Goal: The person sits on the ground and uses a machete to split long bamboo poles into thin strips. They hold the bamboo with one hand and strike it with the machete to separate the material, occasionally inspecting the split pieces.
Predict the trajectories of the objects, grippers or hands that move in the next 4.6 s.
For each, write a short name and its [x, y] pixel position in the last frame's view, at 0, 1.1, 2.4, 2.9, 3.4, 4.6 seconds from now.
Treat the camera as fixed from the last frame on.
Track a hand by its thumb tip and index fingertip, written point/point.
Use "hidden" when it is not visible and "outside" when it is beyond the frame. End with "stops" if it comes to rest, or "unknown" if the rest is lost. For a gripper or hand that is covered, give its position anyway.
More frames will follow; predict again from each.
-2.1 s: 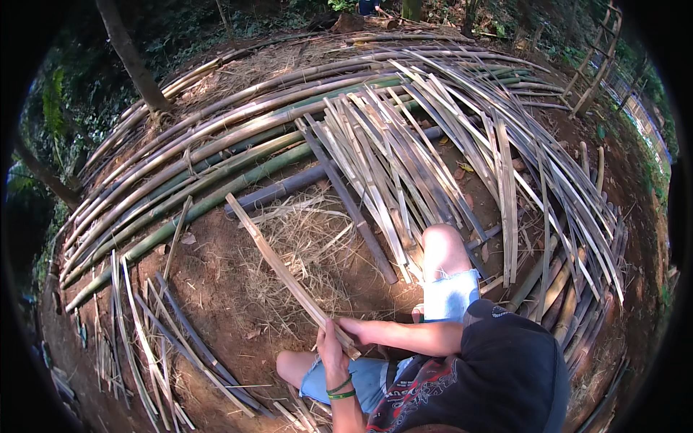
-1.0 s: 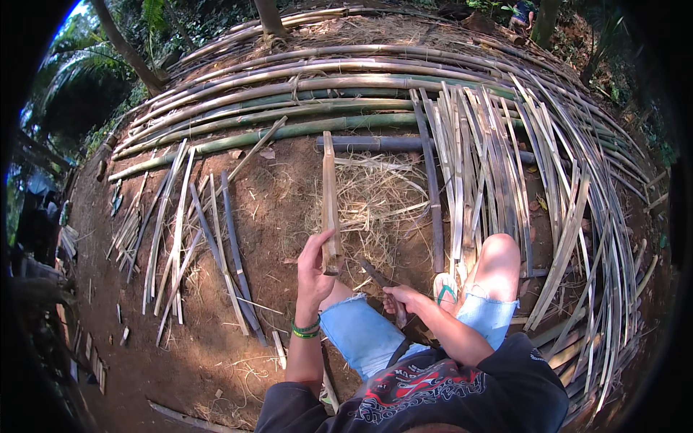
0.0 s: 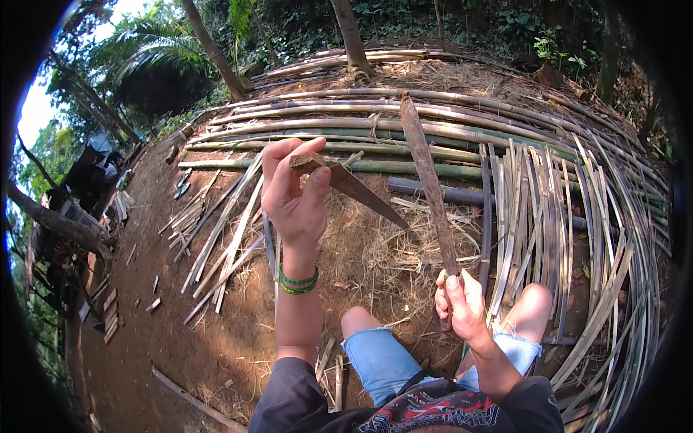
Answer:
flat bamboo slat: [352, 187] [388, 161] [424, 181] [422, 175] [458, 167] [389, 183]
machete: [431, 189] [463, 154] [414, 138] [428, 144] [445, 139] [386, 173]
left hand: [332, 168]/[318, 145] [360, 106]/[353, 85] [399, 142]/[391, 117] [448, 20]/outside [436, 139]/[429, 114] [346, 144]/[339, 121]
right hand: [450, 279]/[439, 286] [483, 257]/[457, 265] [449, 261]/[450, 262] [461, 269]/[460, 270] [466, 258]/[472, 260] [422, 261]/[417, 280]

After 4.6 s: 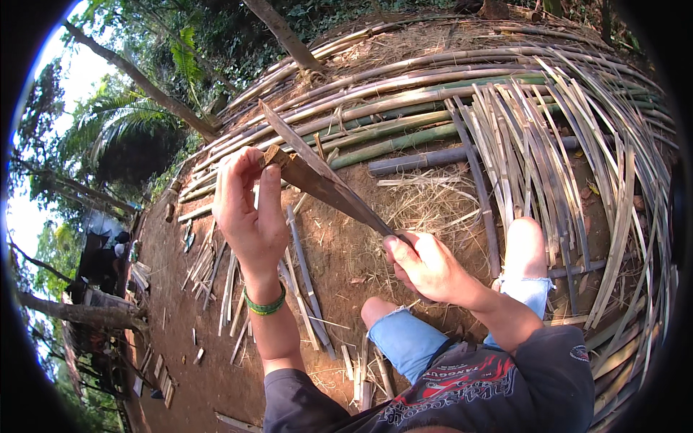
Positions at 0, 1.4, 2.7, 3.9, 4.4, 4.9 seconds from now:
flat bamboo slat: [319, 186] [282, 206] [297, 207] [279, 237] [279, 227] [271, 216]
machete: [327, 173] [279, 216] [341, 229] [364, 262] [381, 258] [351, 237]
long thin bamboo sliver: hidden [291, 172] [321, 154] [305, 207] [460, 187] [436, 255]
left hand: [269, 168]/[255, 152] [209, 206]/[195, 194] [223, 210]/[207, 199] [179, 243]/[169, 233] [174, 225]/[166, 215] [182, 215]/[175, 196]
right hand: [387, 244]/[395, 261] [344, 267]/[362, 267] [373, 253]/[389, 269] [377, 269]/[392, 275] [389, 266]/[403, 275] [376, 247]/[390, 262]

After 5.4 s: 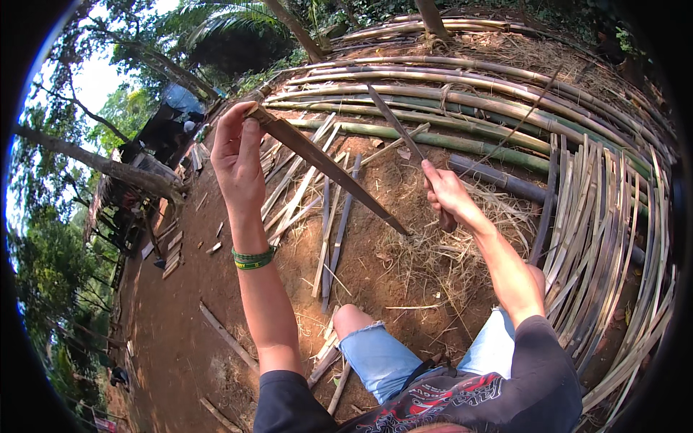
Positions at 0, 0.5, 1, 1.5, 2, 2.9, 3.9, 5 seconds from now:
flat bamboo slat: [327, 165] [341, 155] [357, 164] [364, 161] [360, 162] [346, 184] [325, 254] [314, 260]
machete: [406, 137] [327, 120] [337, 119] [392, 97] [365, 144] [352, 169] [401, 257] [416, 262]
curved pale bamboo shaving: hidden hidden hidden hidden hidden hidden [416, 208] [430, 190]
left hand: [249, 123]/[251, 102] [297, 129]/[292, 110] [312, 130]/[302, 107] [313, 120]/[307, 98] [316, 126]/[307, 107] [301, 164]/[291, 145] [257, 290]/[249, 269] [206, 321]/[218, 273]
right hand: [425, 162]/[429, 189] [397, 217]/[406, 236] [407, 206]/[424, 227] [443, 184]/[449, 222] [415, 203]/[429, 240] [409, 250]/[421, 267] [409, 277]/[422, 287] [419, 270]/[429, 277]

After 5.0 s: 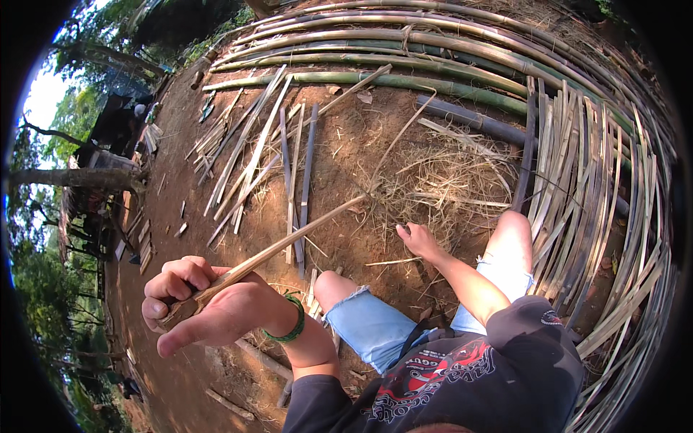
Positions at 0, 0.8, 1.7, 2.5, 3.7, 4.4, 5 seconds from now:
flat bamboo slat: [271, 252] [300, 205] [284, 210] [264, 224] [270, 214] [271, 225] [291, 244]
machete: [390, 216] [411, 221] [403, 219] [382, 229] [360, 225] [398, 237] [398, 232]
curved pale bamboo shaving: [398, 136] [425, 120] [425, 120] [425, 120] hidden hidden hidden
left hand: [163, 368]/[160, 297] [86, 260]/[128, 200] [96, 266]/[128, 226] [107, 280]/[123, 251] [95, 267]/[126, 230] [98, 292]/[129, 250] [112, 332]/[131, 301]
right hand: [395, 225]/[406, 231] [417, 234]/[426, 248] [406, 237]/[416, 258] [404, 262]/[418, 270] [376, 263]/[386, 269] [399, 260]/[406, 263] [412, 259]/[416, 260]

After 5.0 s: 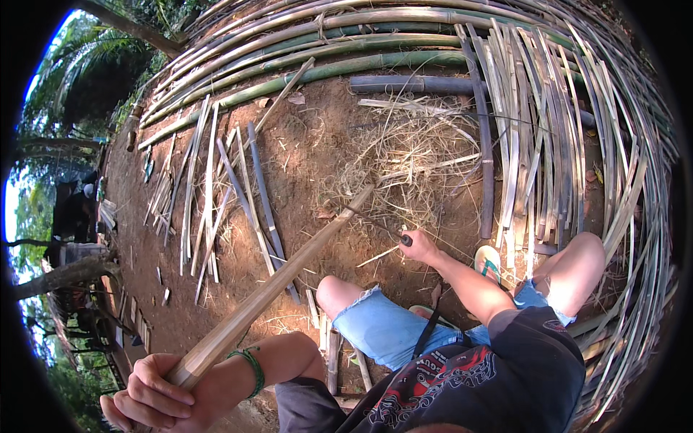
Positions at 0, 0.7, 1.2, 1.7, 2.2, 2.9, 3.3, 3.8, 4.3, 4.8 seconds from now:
flat bamboo slat: [271, 287] [258, 272] [253, 269] [253, 268] [256, 262] [248, 282] [262, 284] [272, 268] [265, 248] [283, 264]
machete: [377, 223] [385, 220] [390, 219] [388, 214] [391, 211] [394, 209] [310, 234] [381, 225] [392, 200] [375, 220]
left hand: outside/[133, 421] outside/[105, 383] [109, 428]/[100, 377] [108, 429]/[99, 378] [101, 419]/[95, 368] [111, 425]/[104, 381] unknown
right hand: [401, 245]/[406, 244] [394, 240]/[401, 241] [399, 248]/[407, 249] [405, 243]/[412, 244] [405, 240]/[411, 243] [409, 235]/[413, 238] [372, 271]/[382, 268] [393, 246]/[399, 246] [407, 230]/[413, 232] [400, 245]/[406, 245]

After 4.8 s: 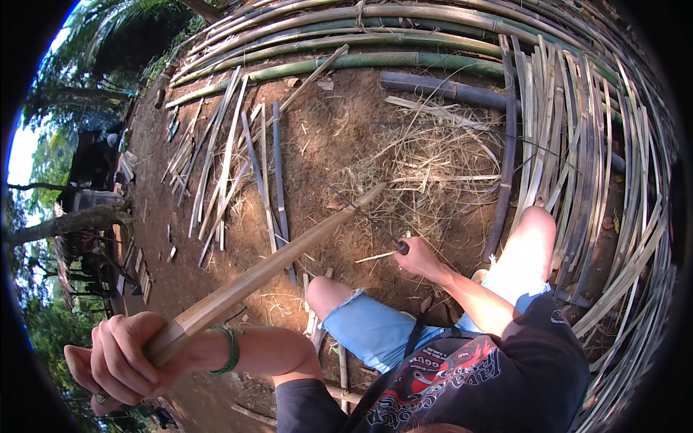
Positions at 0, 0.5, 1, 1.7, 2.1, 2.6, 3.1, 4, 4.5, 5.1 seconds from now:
flat bamboo slat: [265, 271] [259, 264] [262, 261] [266, 267] [269, 286] [229, 293] [294, 302] [243, 363] [289, 327] [310, 318]
machete: [379, 225] [385, 233] [393, 223] [407, 204] [399, 204] [334, 197] [311, 228] [178, 323] [176, 335] [206, 301]
left hand: [97, 406]/[105, 382] [96, 397]/[104, 374] [89, 396]/[100, 369] [99, 410]/[104, 378] outside/[115, 394] unknown
right hand: [398, 254]/[404, 255] [397, 256]/[405, 257] [408, 246]/[413, 244] [422, 227]/[425, 225] [416, 226]/[421, 226] [379, 259]/[393, 259] [374, 289]/[388, 287] [335, 398]/[347, 371] [356, 395]/[379, 365] [369, 382]/[383, 353]

